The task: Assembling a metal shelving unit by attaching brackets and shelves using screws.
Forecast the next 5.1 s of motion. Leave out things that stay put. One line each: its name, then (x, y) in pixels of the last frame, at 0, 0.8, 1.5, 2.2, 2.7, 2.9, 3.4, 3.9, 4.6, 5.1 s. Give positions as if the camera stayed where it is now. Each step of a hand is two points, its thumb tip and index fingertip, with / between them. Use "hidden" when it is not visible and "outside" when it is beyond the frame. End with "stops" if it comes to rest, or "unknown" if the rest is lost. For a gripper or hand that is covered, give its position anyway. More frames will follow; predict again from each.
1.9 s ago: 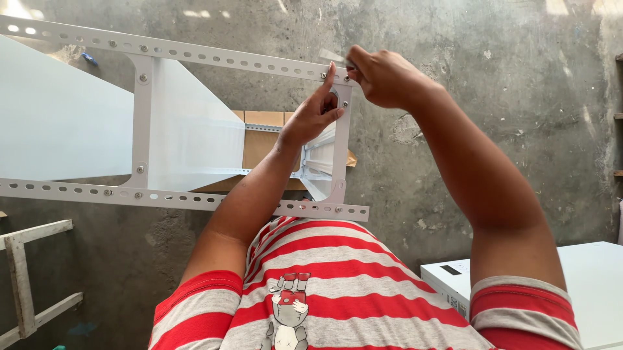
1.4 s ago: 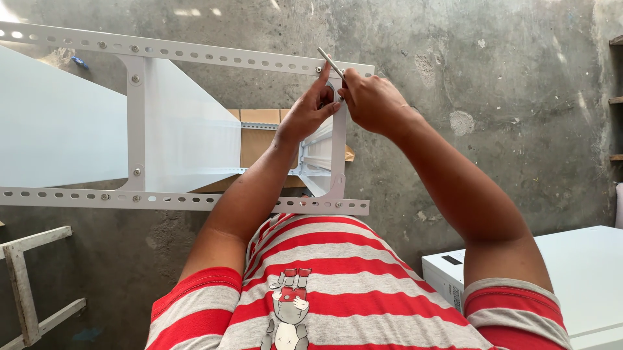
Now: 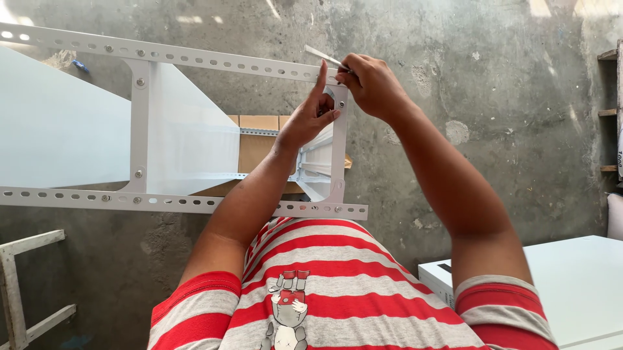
L-shaped metal socket wrench: (327, 58) (313, 59) (318, 50) (317, 103) (344, 114) (340, 97) (336, 74) (334, 70) (377, 160) (382, 150)
left hand: (342, 112)/(321, 62) (336, 107)/(315, 66) (335, 105)/(311, 64) (333, 111)/(315, 66) (330, 111)/(314, 68) (331, 110)/(312, 67) (328, 110)/(309, 67) (333, 114)/(321, 71) (339, 185)/(372, 144) (338, 182)/(367, 144)
right hand: (338, 74)/(346, 76) (324, 74)/(337, 81) (322, 71)/(332, 83) (331, 85)/(332, 88) (333, 96)/(324, 91) (345, 69)/(334, 77) (349, 75)/(344, 74) (344, 70)/(343, 73) (377, 157)/(370, 154) (374, 148)/(366, 145)

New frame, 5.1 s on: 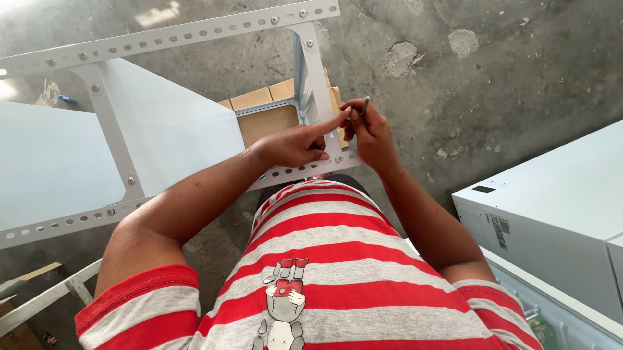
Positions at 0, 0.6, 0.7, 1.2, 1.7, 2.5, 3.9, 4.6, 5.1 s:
L-shaped metal socket wrench: (363, 109) (361, 107) (367, 109) (389, 147) (368, 167) (366, 170) (359, 163) (352, 164) (353, 165)
left hand: (327, 159)/(345, 108) (325, 157)/(343, 107) (324, 157)/(343, 109) (332, 136)/(354, 92) (341, 123)/(363, 78) (297, 123)/(319, 86) (322, 126)/(345, 90) (330, 111)/(343, 95) (338, 111)/(350, 96)
right hand: (353, 110)/(343, 110) (350, 111)/(340, 108) (354, 110)/(345, 107) (391, 133)/(382, 127) (375, 165)/(367, 142) (369, 163)/(364, 144) (369, 154)/(367, 141) (361, 157)/(359, 145) (361, 159)/(359, 147)

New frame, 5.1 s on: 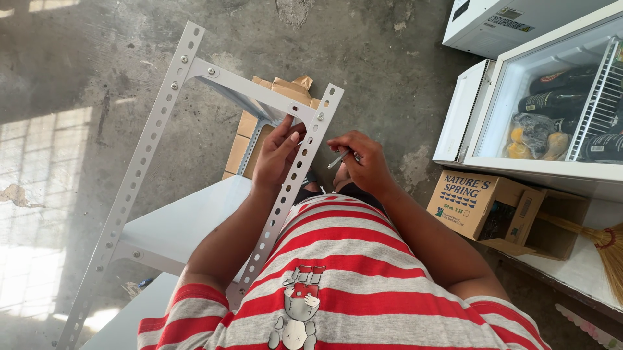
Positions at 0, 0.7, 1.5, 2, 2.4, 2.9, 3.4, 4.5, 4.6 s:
L-shaped metal socket wrench: (340, 158) (322, 145) (321, 144) (323, 145) (324, 145) (319, 137) (317, 132) (313, 137) (307, 131)
left hand: (295, 134)/(296, 112) (298, 136)/(300, 112) (298, 139)/(303, 114) (299, 144)/(299, 115) (299, 142)/(300, 116) (301, 147)/(300, 118) (314, 150)/(299, 113) stops
right hand: (342, 148)/(331, 144) (339, 134)/(319, 115) (336, 132)/(321, 117) (335, 134)/(322, 118) (335, 135)/(325, 119) (335, 130)/(326, 121) (329, 122)/(332, 120) (338, 116)/(323, 116) (335, 117)/(325, 117)

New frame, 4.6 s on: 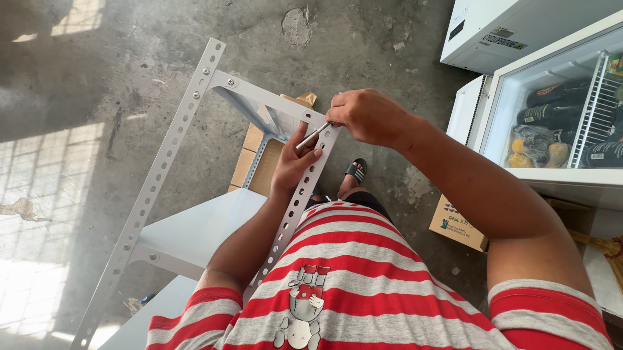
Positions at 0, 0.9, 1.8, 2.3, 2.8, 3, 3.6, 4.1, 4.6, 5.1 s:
L-shaped metal socket wrench: (313, 134) (355, 95) (330, 141) (325, 99) (336, 91) (344, 93) (354, 141) (320, 141) (320, 97) (341, 93)
right hand: (340, 121)/(331, 120) (342, 122)/(344, 111) (337, 128)/(329, 117) (330, 119)/(331, 102) (353, 124)/(332, 116) (346, 117)/(339, 116) (329, 124)/(323, 115) (333, 127)/(328, 119) (336, 115)/(341, 113) (351, 127)/(339, 116)

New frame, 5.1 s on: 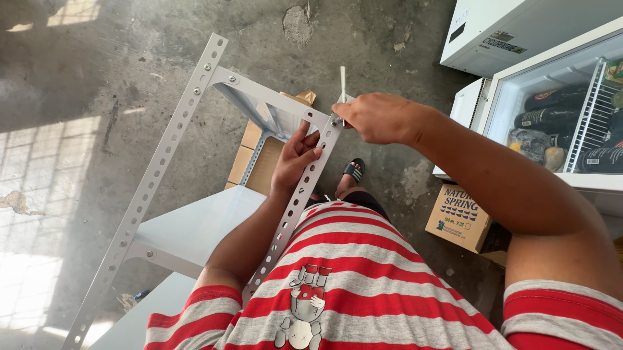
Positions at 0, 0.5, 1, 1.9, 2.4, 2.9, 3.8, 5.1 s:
L-shaped metal socket wrench: (344, 89) (335, 121) (335, 110) (340, 143) (337, 138) (328, 86) (358, 93) (317, 126)
right hand: (353, 124)/(341, 113) (335, 130)/(349, 123) (331, 119)/(346, 122) (354, 129)/(332, 122) (343, 122)/(334, 116) (331, 124)/(327, 95) (344, 128)/(351, 122) (337, 120)/(336, 119)

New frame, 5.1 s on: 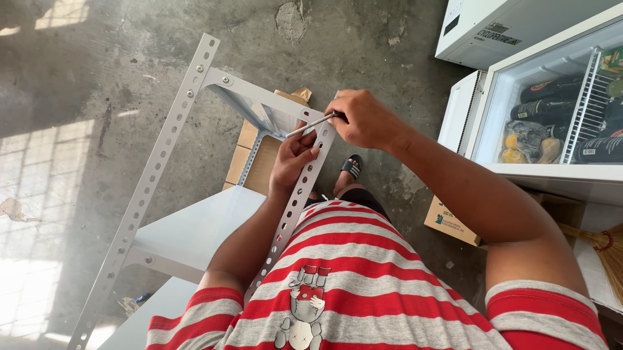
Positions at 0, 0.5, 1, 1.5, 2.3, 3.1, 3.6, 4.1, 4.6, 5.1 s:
L-shaped metal socket wrench: (311, 124) (348, 145) (345, 148) (347, 144) (345, 141) (331, 145) (312, 109) (307, 92) (339, 86) hidden
right hand: (331, 118)/(330, 117) (341, 122)/(333, 125) (345, 125)/(331, 122) (341, 123)/(333, 122) (345, 124)/(333, 124) (345, 128)/(336, 120) (327, 125)/(338, 119) (327, 124)/(316, 92) (349, 124)/(331, 107) (343, 118)/(343, 115)

